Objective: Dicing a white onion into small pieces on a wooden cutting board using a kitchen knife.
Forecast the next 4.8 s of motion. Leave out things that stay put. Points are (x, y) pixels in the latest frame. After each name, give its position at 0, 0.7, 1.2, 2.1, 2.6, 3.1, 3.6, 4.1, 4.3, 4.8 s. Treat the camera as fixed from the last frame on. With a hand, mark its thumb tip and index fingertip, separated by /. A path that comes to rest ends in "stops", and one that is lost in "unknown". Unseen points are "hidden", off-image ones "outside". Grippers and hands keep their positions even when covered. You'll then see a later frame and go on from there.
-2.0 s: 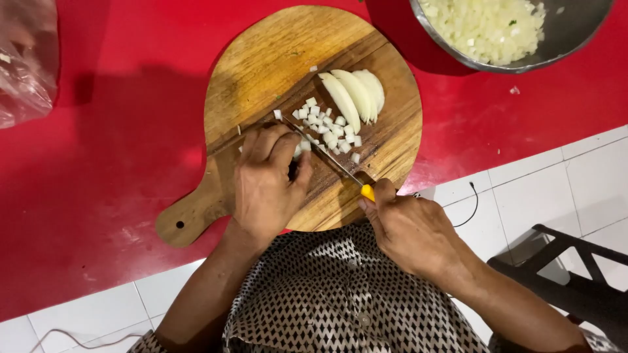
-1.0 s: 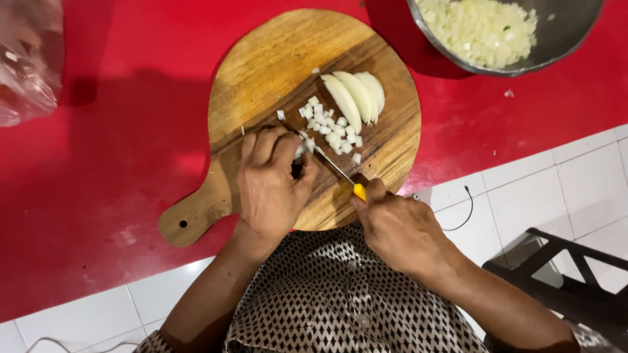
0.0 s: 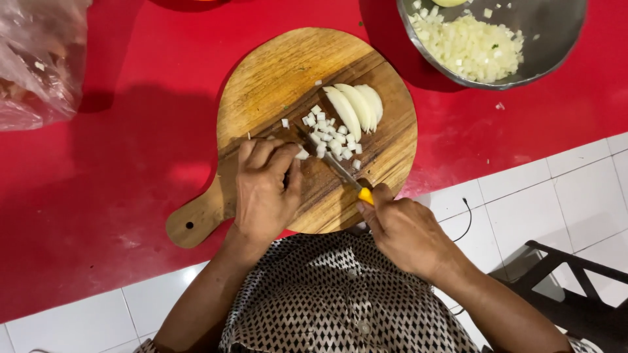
yellow-handled kitchen knife: (359, 189) (361, 191) (350, 200) (352, 199) (352, 191) (354, 204) (352, 211) (368, 199) (368, 190) (373, 199)
small white onion piece: (298, 154) (297, 155) (293, 150) (294, 152) (299, 159) (304, 166) (309, 170) hidden hidden hidden
left hand: (292, 159)/(299, 152) (292, 160)/(296, 158) (287, 159)/(294, 160) (288, 157)/(291, 153) (284, 161)/(292, 155) (306, 173)/(300, 170) (288, 178)/(295, 177) (260, 156)/(263, 140) (281, 160)/(290, 147) (318, 192)/(360, 156)
right hand: (359, 209)/(371, 213) (359, 208)/(373, 213) (355, 217)/(360, 211) (352, 216)/(363, 220) (350, 212)/(361, 214) (355, 223)/(357, 229) (350, 226)/(361, 219) (368, 212)/(373, 219) (371, 205)/(374, 218) (377, 222)/(368, 225)

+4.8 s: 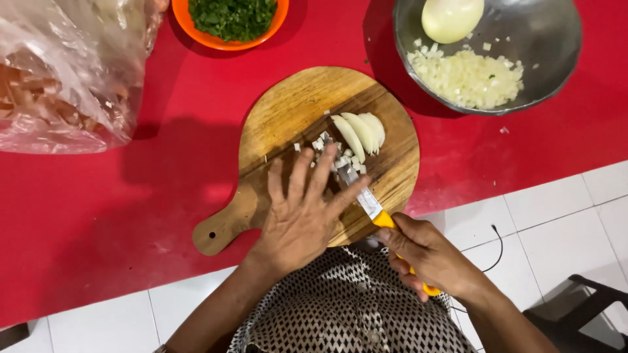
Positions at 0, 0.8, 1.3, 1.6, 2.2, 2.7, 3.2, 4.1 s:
yellow-handled kitchen knife: (378, 214) (379, 210) (412, 214) (389, 221) (371, 224) (371, 222) (378, 218) (351, 220)
left hand: (328, 208)/(363, 173) (333, 237)/(367, 182) (312, 210)/(320, 142) (257, 167)/(282, 229) (319, 190)/(298, 131) (332, 188)/(291, 117) (330, 168)/(265, 105) (252, 152)/(293, 146)
right hand: (381, 235)/(374, 239) (385, 232)/(400, 219) (418, 239)/(430, 227) (395, 246)/(391, 241) (383, 245)/(373, 257) (385, 241)/(376, 258) (391, 240)/(382, 253) (358, 236)/(351, 216)

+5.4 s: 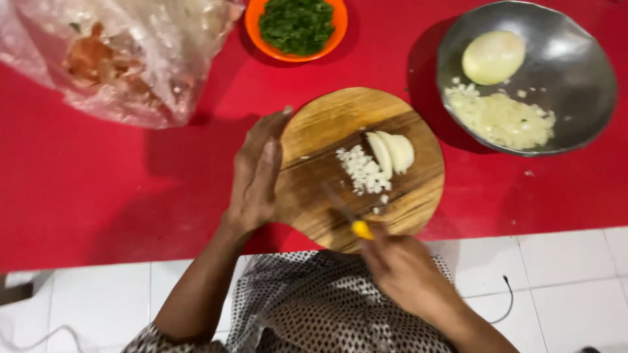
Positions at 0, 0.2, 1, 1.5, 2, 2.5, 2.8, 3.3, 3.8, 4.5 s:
yellow-handled kitchen knife: (356, 224) (357, 226) (381, 239) (399, 208) (380, 211) (404, 203) (405, 227) (402, 245) (391, 235) (388, 233)
white onion wedge: (380, 154) (380, 154) (392, 157) (349, 184) (339, 192) (342, 196) stops
pile of diced onion: (363, 172) (363, 172) (363, 172) (378, 161) stops
left hand: (271, 144)/(288, 115) (329, 166)/(324, 135) (384, 160)/(386, 149) (335, 185)/(346, 179) (342, 203)/(341, 187) (349, 182)/(351, 160) (330, 197)/(339, 173) (343, 209)/(353, 192) stops
right hand: (363, 245)/(368, 234) (362, 244)/(363, 230) (386, 258)/(391, 252) (405, 230)/(409, 228) (386, 227)/(385, 227) (407, 224)/(410, 223) (407, 248)/(412, 238) (402, 264)/(412, 260) (391, 251)/(396, 251) (388, 248)/(391, 244)

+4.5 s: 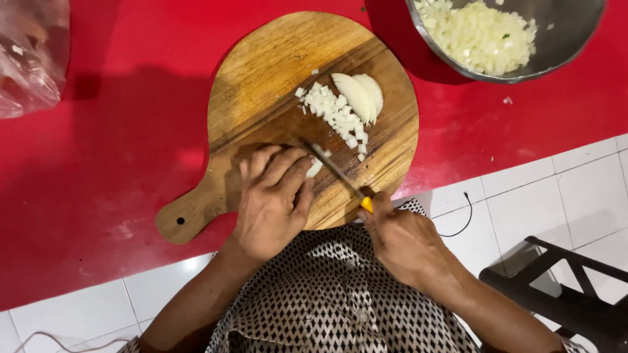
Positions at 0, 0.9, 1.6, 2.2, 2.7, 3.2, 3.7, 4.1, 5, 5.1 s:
left hand: (312, 179)/(312, 159) (315, 190)/(314, 164) (317, 180)/(317, 165) (313, 182)/(317, 167) (316, 179)/(318, 167) (320, 184)/(316, 157) (290, 194)/(318, 162) (312, 181)/(314, 167) (314, 177)/(316, 161) (314, 176)/(316, 162)
right hand: (365, 216)/(367, 210) (370, 221)/(382, 212) (373, 215)/(380, 212) (370, 213)/(378, 211) (368, 219)/(379, 216) (366, 228)/(378, 225) (371, 221)/(380, 214) (363, 213)/(373, 207) (371, 211)/(379, 209) (372, 214)/(381, 212)

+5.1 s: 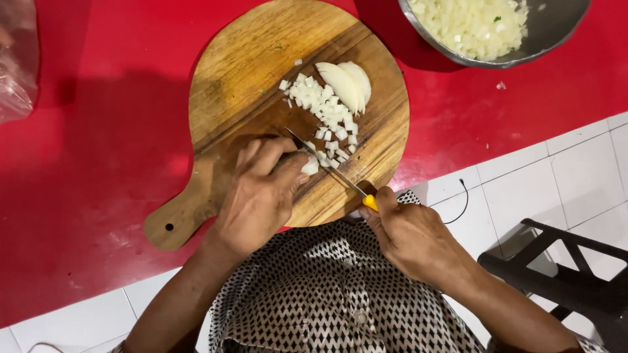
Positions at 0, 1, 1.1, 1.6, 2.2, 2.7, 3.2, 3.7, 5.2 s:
yellow-handled kitchen knife: (365, 196) (363, 197) (360, 199) (351, 192) (354, 194) (360, 190) (360, 185) (352, 185) (359, 180)
white onion wedge: (306, 164) (304, 155) (304, 155) (307, 154) (304, 152) (302, 153) (306, 149) (307, 146) (301, 143)
left hand: (306, 176)/(306, 162) (305, 174)/(304, 156) (308, 174)/(306, 153) (303, 170)/(307, 150) (302, 166)/(306, 152) (294, 161)/(306, 153) (306, 161)/(304, 150) (306, 157)/(305, 145) (296, 154)/(302, 146)
right hand: (367, 211)/(376, 208) (367, 222)/(375, 220) (364, 224)/(370, 217) (354, 213)/(358, 204) (355, 217)/(363, 208) (365, 209)/(373, 205) (360, 204)/(366, 200) (350, 205)/(364, 200) (359, 196)/(370, 192)

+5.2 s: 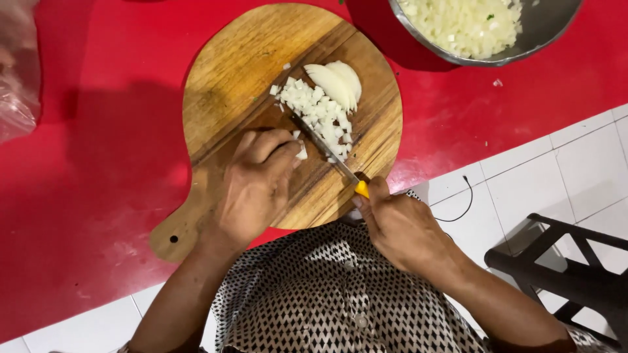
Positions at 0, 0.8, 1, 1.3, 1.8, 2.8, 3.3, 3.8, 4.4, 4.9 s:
yellow-handled kitchen knife: (358, 182) (353, 190) (351, 195) (352, 181) (347, 185) (350, 184) (344, 183) (342, 191) (347, 193) (343, 197)
right hand: (359, 199)/(370, 194) (354, 209)/(362, 203) (357, 215)/(367, 206) (350, 202)/(368, 192) (345, 199)/(360, 196) (351, 201)/(363, 200) (340, 203)/(358, 201) (344, 211)/(353, 203) (349, 206)/(359, 202) (343, 220)/(353, 210)

